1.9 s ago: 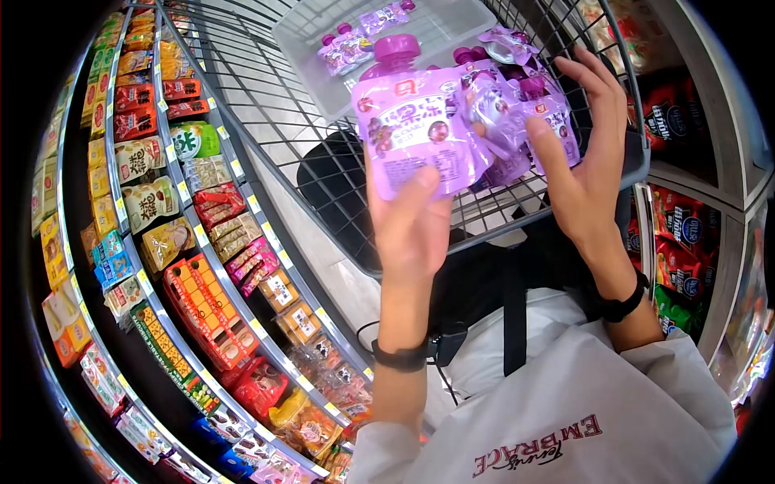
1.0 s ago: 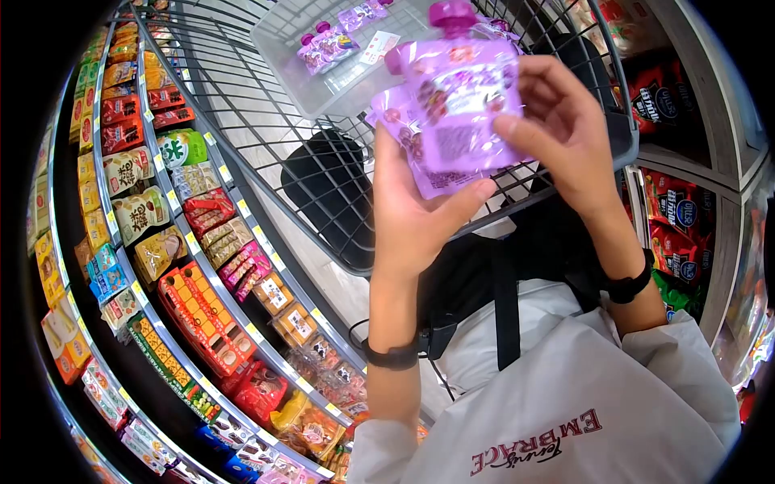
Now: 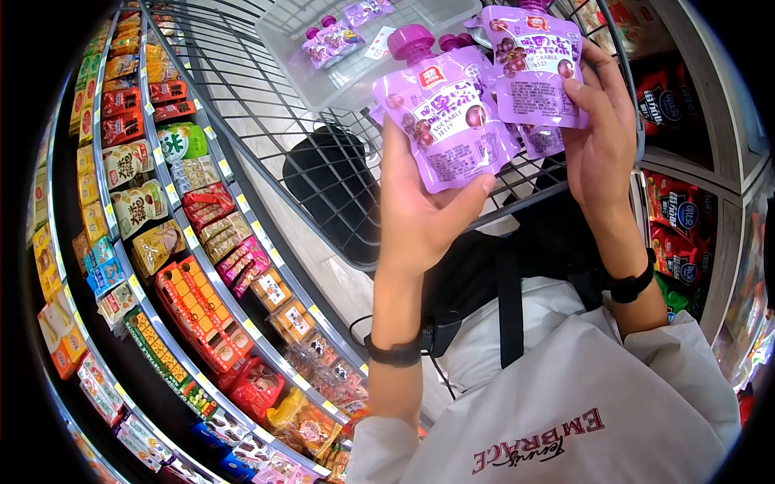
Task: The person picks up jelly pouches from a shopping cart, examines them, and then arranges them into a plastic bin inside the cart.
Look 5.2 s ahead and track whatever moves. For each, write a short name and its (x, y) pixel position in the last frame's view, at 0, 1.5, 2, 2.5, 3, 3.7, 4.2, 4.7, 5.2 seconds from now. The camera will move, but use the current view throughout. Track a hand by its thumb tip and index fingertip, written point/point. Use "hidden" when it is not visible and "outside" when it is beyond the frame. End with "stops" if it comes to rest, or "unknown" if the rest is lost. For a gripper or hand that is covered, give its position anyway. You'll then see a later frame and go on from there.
purple grape jelly pouch: (533, 67) (458, 86) (458, 86) (458, 86) (458, 86) (458, 86) (458, 86) (458, 86) hidden
purple grape jelly pouch: (446, 119) (450, 147) (450, 147) (450, 147) (450, 147) (450, 147) (450, 147) (450, 147) hidden
purple grape jelly pouch: (367, 11) (367, 11) (363, 12) (356, 43) (362, 50) (360, 55) (360, 59) (340, 50) (360, 53)
purple grape jelly pouch: (320, 50) (320, 50) (320, 50) (320, 50) (320, 50) (316, 44) (313, 41) (297, 40) (272, 10)
purple grape jelly pouch: (340, 40) (340, 40) (340, 40) (340, 40) (340, 40) (325, 31) (325, 35) (310, 30) outside
left hand: (492, 174)/(431, 88) (483, 161)/(456, 100) (467, 192)/(453, 149) (461, 192)/(452, 149) (454, 190)/(451, 147) (455, 191)/(451, 147) (456, 189)/(451, 149) (459, 190)/(446, 145) (329, 76)/(262, 81)
right hand: (576, 77)/(568, 38) outside (376, 15)/outside (365, 20)/(350, 9) (324, 44)/(334, 29) (319, 55)/(321, 39) (325, 55)/(325, 35) (311, 44)/(293, 24) (301, 29)/outside

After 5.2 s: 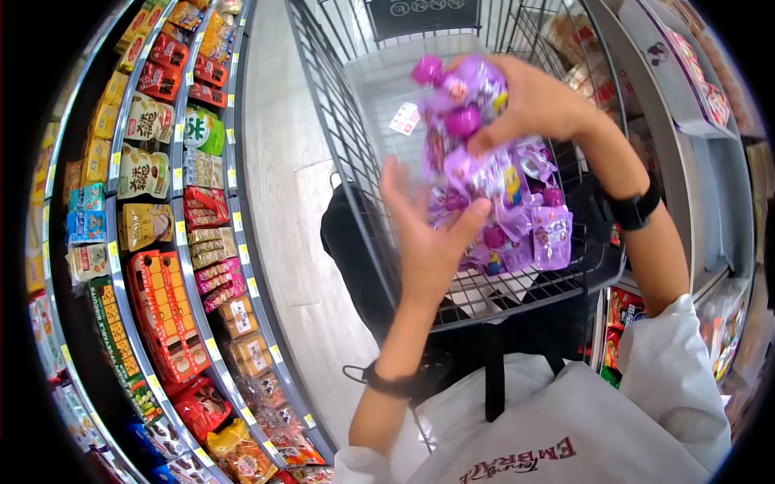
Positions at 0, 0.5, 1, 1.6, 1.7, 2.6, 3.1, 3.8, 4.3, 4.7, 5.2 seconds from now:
purple grape jelly pouch: (484, 175) (527, 219) (542, 212) (517, 224) (518, 225) (522, 238) (523, 238) (530, 237) (539, 240) (547, 245) (578, 221)
purple grape jelly pouch: (451, 106) (487, 213) (518, 218) (467, 246) (469, 242) (477, 238) (477, 240) (490, 243) (513, 247) (505, 233) (506, 236)
purple grape jelly pouch: (478, 91) (535, 180) (545, 203) (507, 199) (508, 197) (517, 204) (519, 201) (523, 206) (531, 216) (528, 215) (555, 222)
left hand: (476, 193)/(404, 154) (498, 202)/(490, 192) (563, 247)/(511, 186) (420, 224)/(501, 183) (425, 217)/(500, 183) (442, 208)/(510, 188) (439, 210)/(515, 188) (454, 215)/(520, 195) (535, 232)/(538, 203) (542, 248)/(521, 200) (472, 202)/(521, 183)
right hand: (478, 149)/(443, 88) (518, 219)/(503, 181) (529, 235)/(546, 185) (540, 270)/(558, 221) (541, 282)/(558, 231) (543, 287)/(562, 253) (544, 289)/(561, 254) (546, 285)/(563, 244) (541, 272)/(562, 205) (544, 265)/(546, 202) (565, 225)/(570, 192)

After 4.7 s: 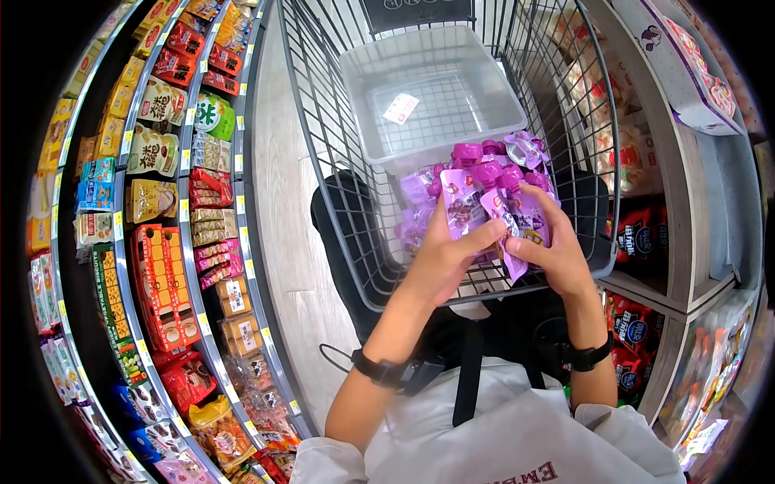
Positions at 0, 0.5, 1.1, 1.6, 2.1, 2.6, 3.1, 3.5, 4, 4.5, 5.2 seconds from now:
purple grape jelly pouch: (518, 227) (558, 205) (558, 209) (541, 210) (541, 210) (540, 207) (533, 214) (589, 207) (593, 194) (616, 176) (430, 78)
purple grape jelly pouch: (463, 206) (464, 209) (456, 208) (457, 208) (457, 209) (458, 209) (508, 189) (550, 170) (571, 156) (588, 187) (546, 224)
purple grape jelly pouch: (487, 188) (517, 195) (510, 192) (507, 193) (503, 194) (503, 193) (518, 176) (562, 159) (586, 143) (597, 145) hidden
left hand: (500, 221)/(485, 175) (423, 170)/(484, 156) (415, 170)/(476, 153) unknown
right hand: (505, 243)/(515, 179) (535, 204)/(545, 171) (591, 192)/(559, 167) (544, 198)/(551, 169) (543, 193)/(553, 172) (544, 192)/(554, 172) (525, 229)/(526, 169) (591, 221)/(565, 183) (600, 191)/(586, 169) (623, 166)/(625, 158) (429, 72)/(432, 71)

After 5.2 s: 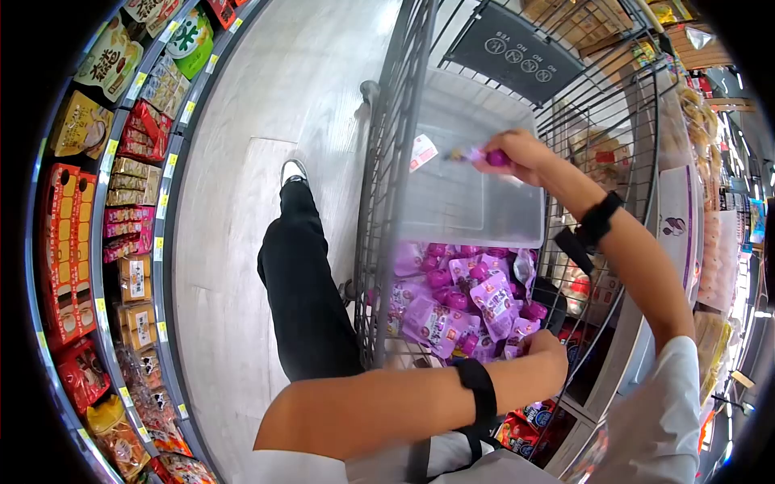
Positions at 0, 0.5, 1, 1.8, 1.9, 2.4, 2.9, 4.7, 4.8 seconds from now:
purple grape jelly pouch: (480, 156) (416, 137) (410, 133) stops
purple grape jelly pouch: (523, 347) (510, 346) (510, 337) hidden hidden hidden hidden hidden outside
purple grape jelly pouch: hidden hidden hidden (643, 405) hidden hidden hidden hidden outside
white and red price label: (421, 152) (421, 152) (426, 152) hidden hidden hidden (445, 170) stops
left hand: (539, 382)/(536, 368) (510, 383)/(516, 366) (518, 368)/(517, 360) (698, 374)/(663, 343) unknown
right hand: (483, 149)/(482, 146) (429, 167)/(423, 152) (440, 166)/(426, 148) unknown

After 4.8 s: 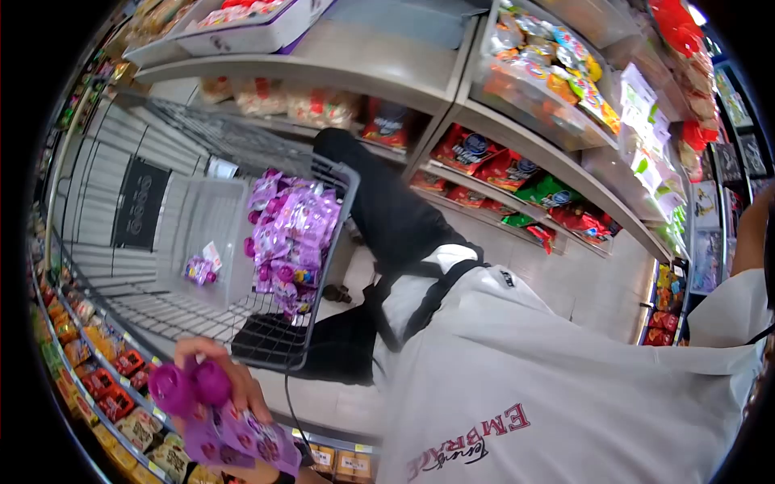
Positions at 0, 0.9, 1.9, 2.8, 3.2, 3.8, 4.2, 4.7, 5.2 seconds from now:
purple grape jelly pouch: (261, 241) (261, 241) (261, 241) (261, 241) (261, 241) (261, 241) (261, 241) (257, 234) (168, 215)
purple grape jelly pouch: (212, 436) (139, 321) (185, 255) stops
purple grape jelly pouch: (260, 438) (167, 273) (195, 241) (191, 235) (194, 237) (200, 233) (185, 242) stops
left hand: (178, 385)/(219, 344) (147, 283)/(139, 288) (146, 290)/(148, 289) (145, 286)/(148, 284) (147, 283)/(148, 280) (146, 283)/(148, 280) stops

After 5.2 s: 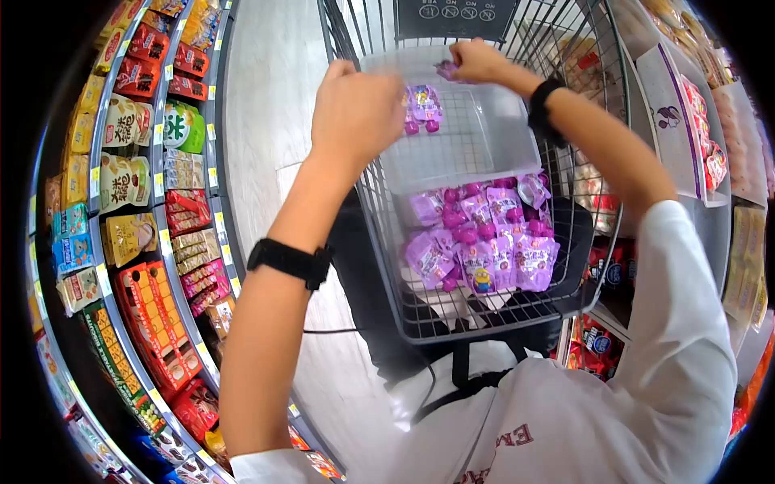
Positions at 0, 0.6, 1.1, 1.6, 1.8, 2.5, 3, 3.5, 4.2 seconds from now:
purple grape jelly pouch: (448, 70) (445, 112) (444, 101) stops
purple grape jelly pouch: hidden (412, 250) (411, 244) (493, 100) (472, 100) (460, 97) stops
purple grape jelly pouch: hidden hidden hidden (431, 249) (431, 249) (431, 249) (426, 259) (446, 224) (470, 89)
right hand: (455, 72)/(462, 65) (427, 127)/(432, 124) (409, 248)/(416, 237) (479, 91)/(486, 93) (460, 90)/(469, 89) (453, 89)/(464, 91) (437, 266)/(443, 250) (463, 221)/(460, 209) (457, 95)/(471, 81)

